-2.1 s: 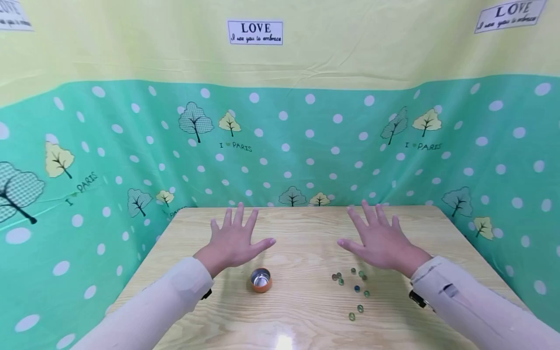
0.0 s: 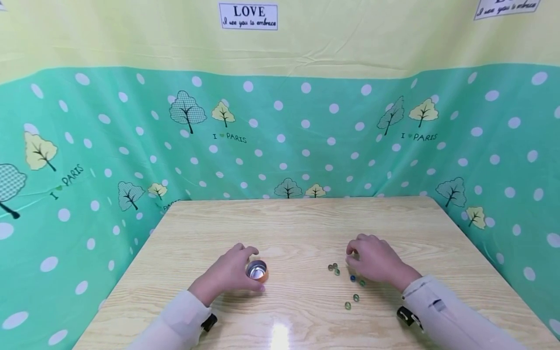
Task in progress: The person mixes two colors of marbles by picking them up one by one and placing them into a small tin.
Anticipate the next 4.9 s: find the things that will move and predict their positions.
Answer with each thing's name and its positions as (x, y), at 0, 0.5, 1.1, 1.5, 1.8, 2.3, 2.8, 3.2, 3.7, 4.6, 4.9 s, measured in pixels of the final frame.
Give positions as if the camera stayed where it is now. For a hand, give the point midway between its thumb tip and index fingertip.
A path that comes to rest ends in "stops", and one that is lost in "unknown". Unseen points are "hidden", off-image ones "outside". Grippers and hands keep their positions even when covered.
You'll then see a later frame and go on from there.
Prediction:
small round orange tin: (257, 272) (257, 271) (262, 271) (270, 269) (272, 269) stops
green glass marble: hidden hidden hidden hidden hidden hidden (339, 253) (332, 251) (320, 251) (300, 253) (293, 253)
left hand: (258, 274) (256, 280) (260, 279) (267, 278) (271, 277) (273, 274) stops
right hand: (347, 260) (346, 265) (346, 265) (346, 265) (345, 264) (344, 263) (337, 257) (329, 255) (317, 254) (296, 257) (290, 257)

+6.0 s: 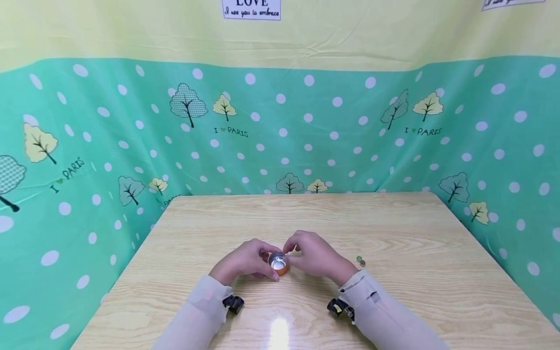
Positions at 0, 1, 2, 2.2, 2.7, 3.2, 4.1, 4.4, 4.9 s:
right hand: (280, 259) (279, 262) (282, 261) (283, 261) (292, 261) (303, 261) (324, 257) (329, 256) (332, 258)

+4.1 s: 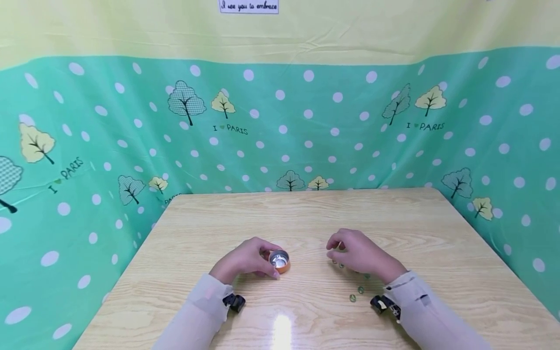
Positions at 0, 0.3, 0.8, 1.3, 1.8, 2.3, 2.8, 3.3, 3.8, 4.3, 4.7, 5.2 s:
brown glass marble: hidden hidden hidden hidden hidden hidden hidden hidden (334, 250) (310, 250) (298, 251) (287, 253)
brown glass marble: (334, 261) (334, 261) (334, 261) (327, 264) (315, 268) (305, 272) (295, 275) (286, 279) (281, 286) stops
right hand: (325, 255) (330, 254) (334, 256) (335, 259) (338, 259) (338, 259) (339, 258) (339, 258) (332, 255) (308, 255) (296, 256) (284, 257)

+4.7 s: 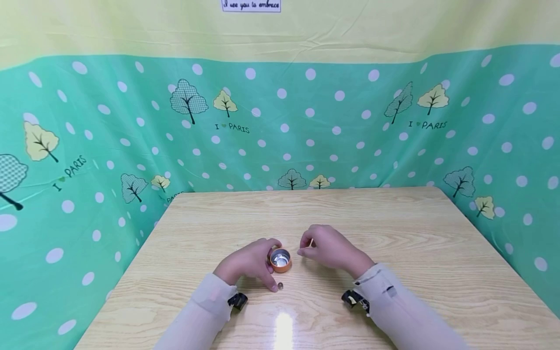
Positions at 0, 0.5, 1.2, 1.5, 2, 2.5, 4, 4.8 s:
brown glass marble: (300, 250) (289, 251) (285, 253) (285, 254) hidden hidden hidden hidden
brown glass marble: (280, 286) (280, 286) (281, 285) (281, 285) (281, 285) (284, 284) (313, 268) (312, 264)
right hand: (297, 255) (286, 255) (281, 258) (281, 259) (282, 258) (283, 257) (312, 244) (345, 247)

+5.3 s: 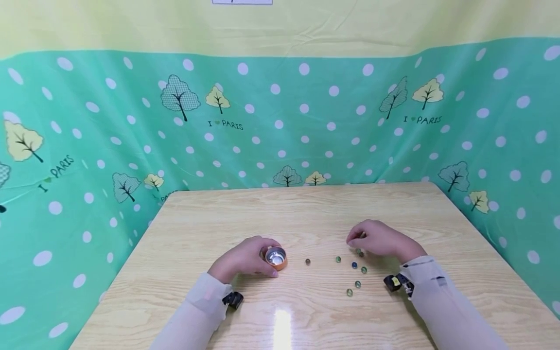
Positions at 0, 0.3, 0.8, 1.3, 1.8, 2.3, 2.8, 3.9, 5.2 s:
green glass marble: (358, 250) (358, 250) (358, 250) (360, 250) (360, 250) (360, 251) (359, 250) (348, 245) (319, 242)
brown glass marble: (361, 254) (361, 254) (361, 254) (361, 254) (361, 256) (359, 258) (352, 259) (342, 260) (342, 260)
right hand: (346, 245) (352, 247) (358, 251) (358, 254) (358, 255) (357, 255) (356, 255) (347, 249) (315, 243)

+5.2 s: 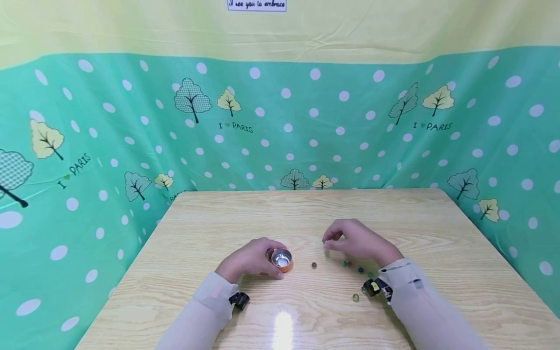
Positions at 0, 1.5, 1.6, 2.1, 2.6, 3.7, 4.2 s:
green glass marble: (326, 245) (297, 247) (293, 249) (289, 252) (287, 252) hidden hidden
right hand: (322, 246) (293, 252) (290, 254) (284, 256) (282, 258) (286, 255) (294, 258)

